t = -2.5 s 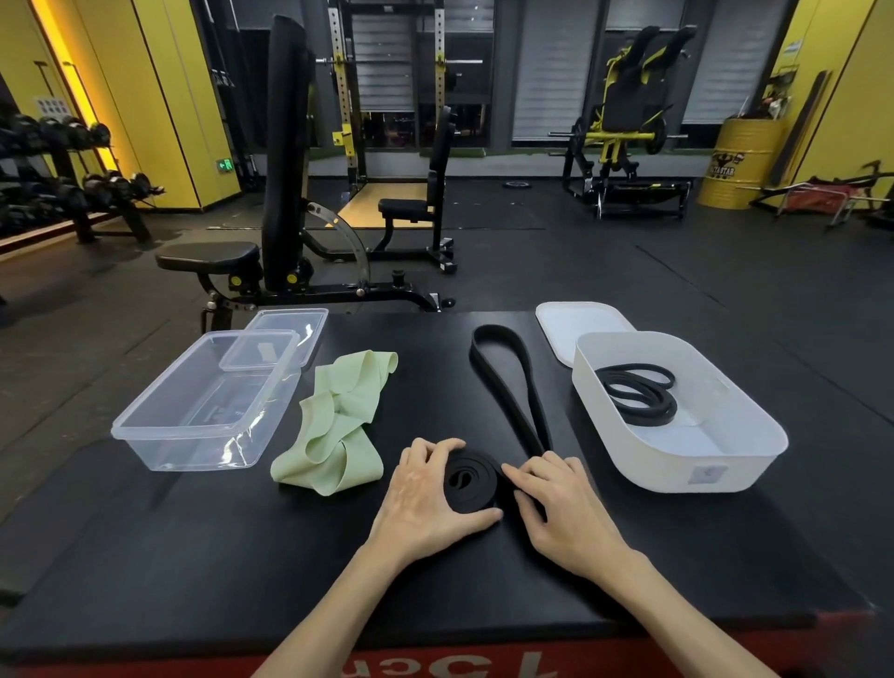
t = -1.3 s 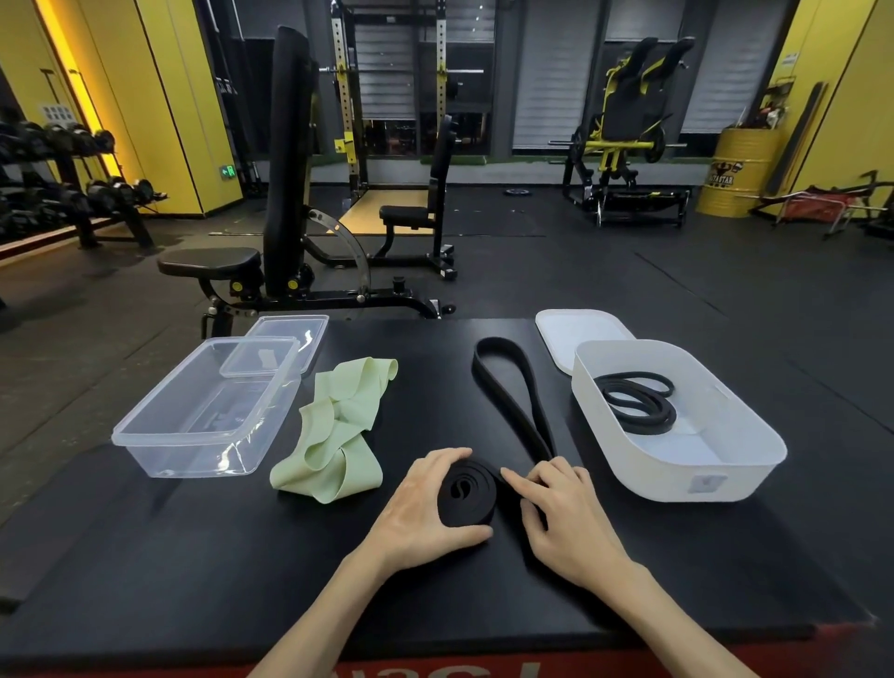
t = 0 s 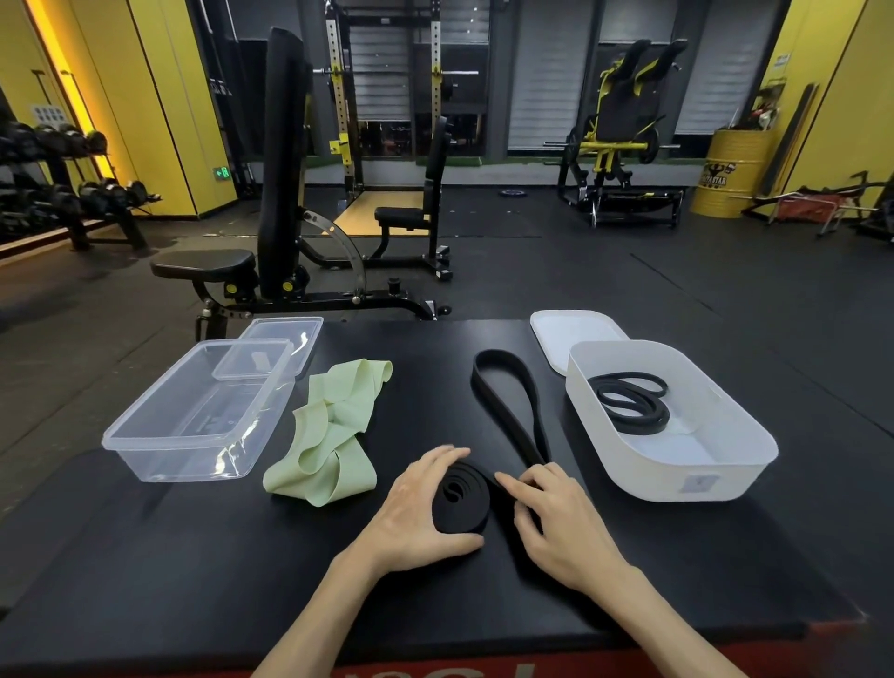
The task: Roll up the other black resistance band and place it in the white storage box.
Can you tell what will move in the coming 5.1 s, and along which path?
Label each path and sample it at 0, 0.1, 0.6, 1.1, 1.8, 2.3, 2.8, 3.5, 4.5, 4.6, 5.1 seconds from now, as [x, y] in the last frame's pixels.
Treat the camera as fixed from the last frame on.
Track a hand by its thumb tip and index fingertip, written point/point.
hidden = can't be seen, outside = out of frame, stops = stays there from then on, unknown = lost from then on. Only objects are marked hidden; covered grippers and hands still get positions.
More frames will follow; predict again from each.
left hand: [483, 540]/[472, 448] [485, 536]/[470, 448] [495, 534]/[465, 451] [491, 534]/[465, 450] [493, 522]/[469, 451] [494, 523]/[479, 448] [492, 493]/[464, 432] [490, 511]/[470, 443] [485, 516]/[460, 439] [488, 511]/[457, 442] [473, 514]/[451, 439]
right hand: [519, 502]/[495, 475] [520, 499]/[502, 475] [505, 508]/[498, 488] [516, 504]/[508, 489] [513, 502]/[502, 482] [528, 495]/[510, 474] [520, 484]/[500, 452] [516, 493]/[502, 476] [524, 502]/[508, 478] [518, 497]/[511, 487] [518, 512]/[501, 479]

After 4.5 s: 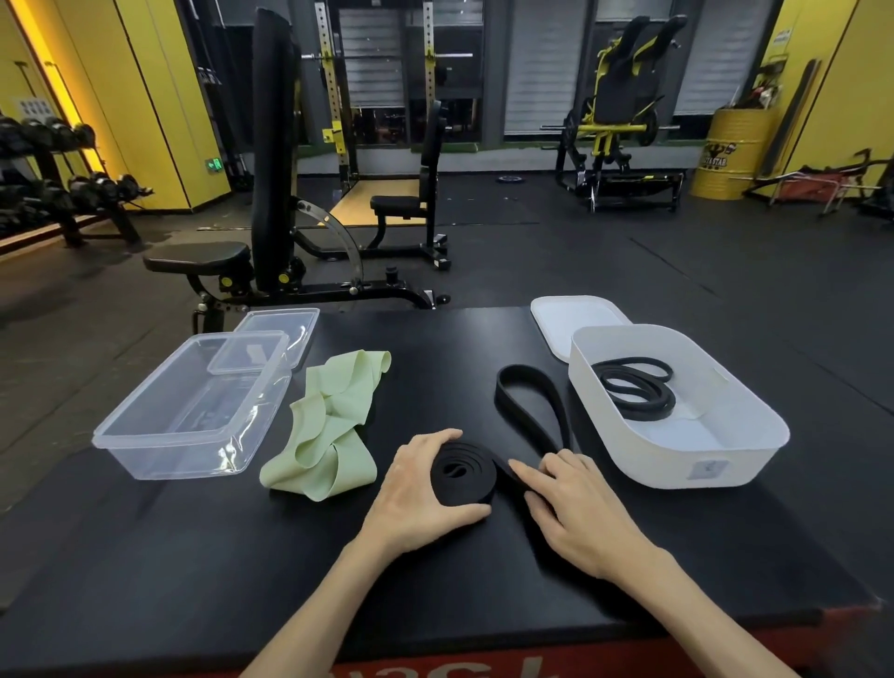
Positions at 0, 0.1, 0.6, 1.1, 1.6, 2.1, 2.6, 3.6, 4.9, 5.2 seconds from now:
left hand: [489, 508]/[462, 430] [493, 503]/[459, 433] [477, 506]/[453, 430] [495, 496]/[446, 432] [491, 508]/[498, 438] [491, 473]/[482, 429] [498, 514]/[481, 428] [501, 487]/[469, 421] [501, 516]/[479, 427] [497, 502]/[486, 432]
right hand: [529, 494]/[512, 469] [522, 488]/[516, 477] [523, 503]/[505, 470] [522, 499]/[504, 476] [526, 502]/[501, 476] [529, 496]/[507, 467] [527, 493]/[500, 459] [531, 497]/[506, 459] [531, 494]/[503, 451] [529, 495]/[511, 453]

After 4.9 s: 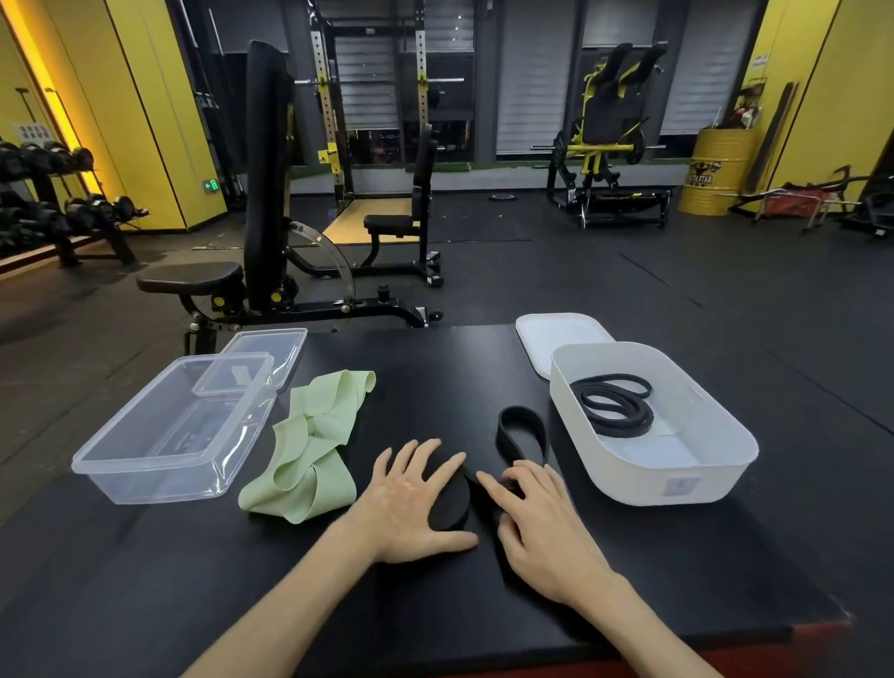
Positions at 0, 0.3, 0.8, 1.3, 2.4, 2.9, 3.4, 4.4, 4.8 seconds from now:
left hand: [478, 536]/[459, 446] [474, 521]/[465, 451] [483, 501]/[447, 444] [475, 517]/[471, 455] [476, 520]/[466, 451] [475, 489]/[435, 438] [469, 515]/[465, 448] [467, 527]/[455, 451] [472, 513]/[464, 454]
right hand: [508, 513]/[481, 469] [506, 514]/[489, 472] [508, 516]/[480, 472] [506, 511]/[500, 467] [508, 504]/[501, 476] [504, 512]/[485, 479] [506, 511]/[489, 476] stops

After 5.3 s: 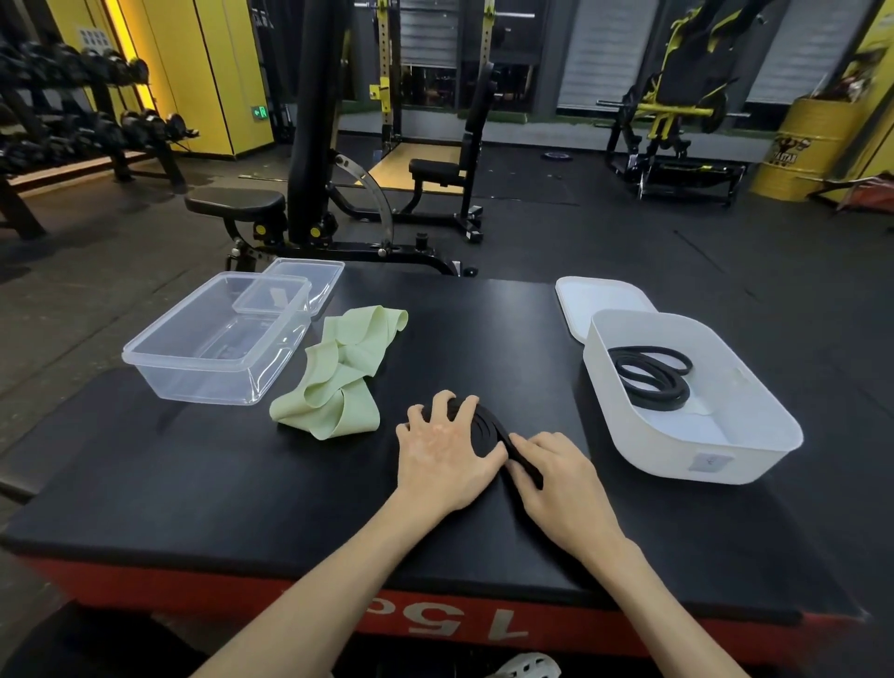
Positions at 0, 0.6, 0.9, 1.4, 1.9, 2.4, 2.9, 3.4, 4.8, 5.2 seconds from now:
thick black resistance band: [483, 431] [479, 444] [483, 434] [485, 432] [484, 431] [481, 424] [464, 429] hidden [627, 343] [676, 393]
left hand: [504, 440]/[473, 392] [488, 477]/[496, 405] [505, 460]/[489, 393] [500, 474]/[487, 385] [510, 464]/[482, 391] [498, 450]/[463, 372] [461, 504]/[473, 382] [478, 511]/[475, 380] [510, 404]/[498, 386] [510, 405]/[497, 376]
right hand: [511, 467]/[511, 440] [523, 461]/[511, 432] [519, 460]/[523, 440] [520, 459]/[517, 439] [512, 460]/[516, 443] [491, 431]/[514, 448] [444, 458]/[505, 393] [472, 457]/[485, 420] [598, 393]/[646, 337] [660, 430]/[692, 403]

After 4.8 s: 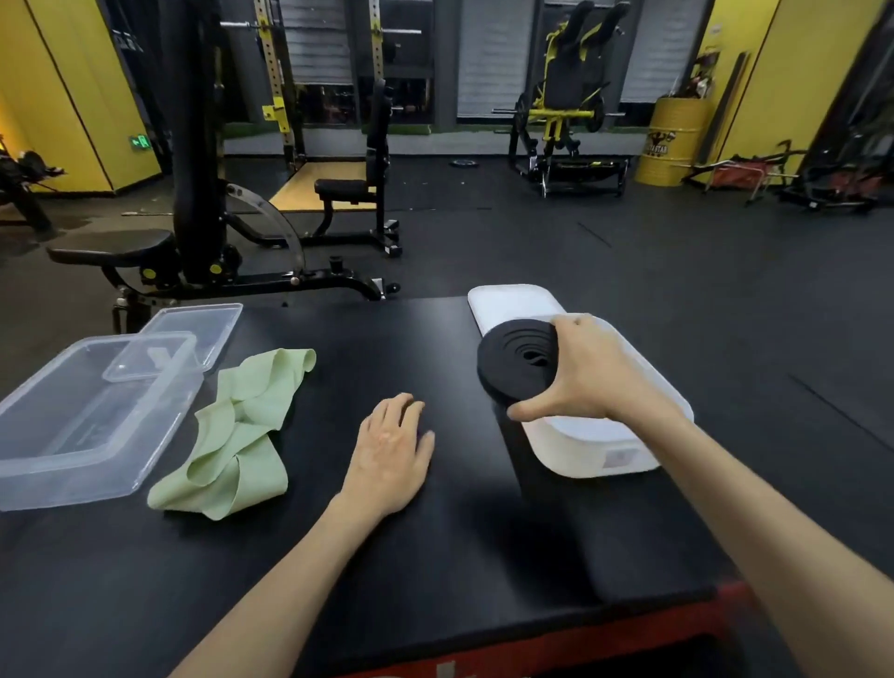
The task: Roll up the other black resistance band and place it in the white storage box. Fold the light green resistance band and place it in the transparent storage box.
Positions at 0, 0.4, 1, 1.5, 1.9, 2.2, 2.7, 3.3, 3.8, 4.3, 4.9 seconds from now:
thick black resistance band: [521, 361] [578, 397] [582, 420] [580, 419] [574, 420] [575, 420] [590, 419] stops
light green resistance band: [244, 408] [244, 408] [244, 408] [244, 408] [244, 408] [244, 408] [244, 408] [244, 408] [245, 409] [243, 408] [261, 316]
left hand: [429, 433]/[416, 415] [430, 434]/[414, 404] [428, 431]/[413, 403] [426, 431]/[414, 404] [421, 431]/[414, 404] [421, 430]/[413, 404] [413, 425]/[421, 411] [313, 425]/[287, 465] [239, 401]/[231, 388] [208, 361]/[224, 365] [245, 195]/[259, 171]
right hand: [504, 414]/[544, 347] [571, 435]/[598, 400] [581, 448]/[595, 421] [592, 461]/[595, 394] [594, 467]/[598, 444] [588, 465]/[606, 436] [557, 392]/[580, 403] [372, 400]/[400, 425] [278, 426]/[294, 448] [287, 428]/[291, 451] [287, 203]/[283, 196]

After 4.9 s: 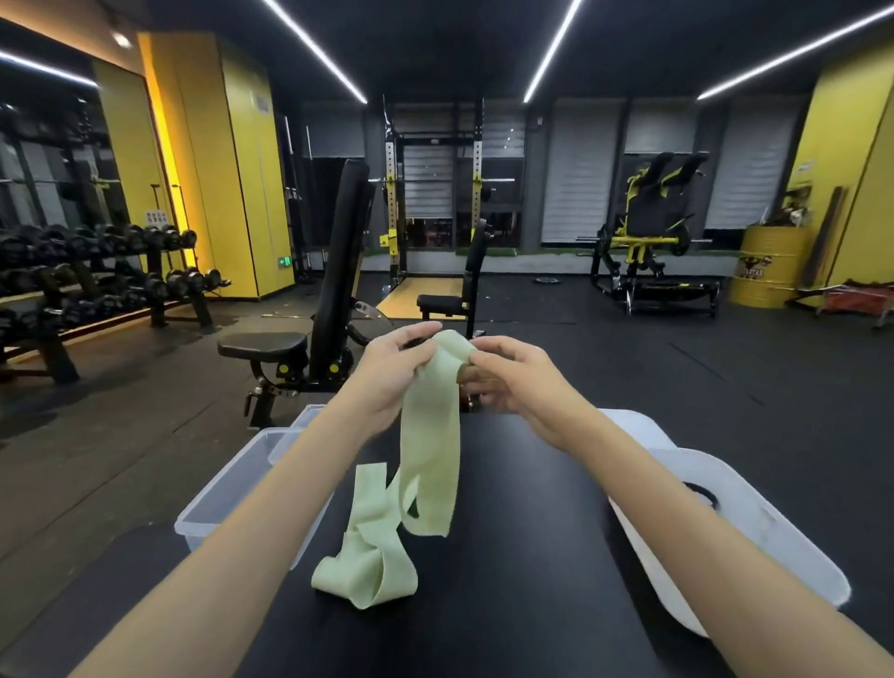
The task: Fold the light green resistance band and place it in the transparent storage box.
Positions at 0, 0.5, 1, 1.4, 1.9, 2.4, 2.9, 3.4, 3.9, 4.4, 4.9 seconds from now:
light green resistance band: [432, 433] [494, 470] [511, 464] [514, 470] [522, 463] [540, 454] [530, 457] [539, 464] [516, 528] [515, 552] [514, 547]
left hand: [435, 345]/[444, 328] [517, 383]/[518, 344] [487, 354]/[528, 342] [520, 345]/[521, 328] [524, 347]/[520, 349] [525, 350]/[567, 364] [547, 422]/[551, 414] [545, 508]/[555, 509] [524, 563]/[524, 569] [512, 566]/[478, 582] [521, 643]/[518, 634]
right hand: [468, 355]/[462, 348] [536, 384]/[528, 341] [517, 382]/[521, 350] [518, 380]/[528, 345] [544, 348]/[541, 346] [558, 321]/[557, 326] [569, 351]/[541, 328] [551, 345]/[537, 343] [523, 431]/[514, 432] [515, 470]/[509, 465] [530, 645]/[525, 633]

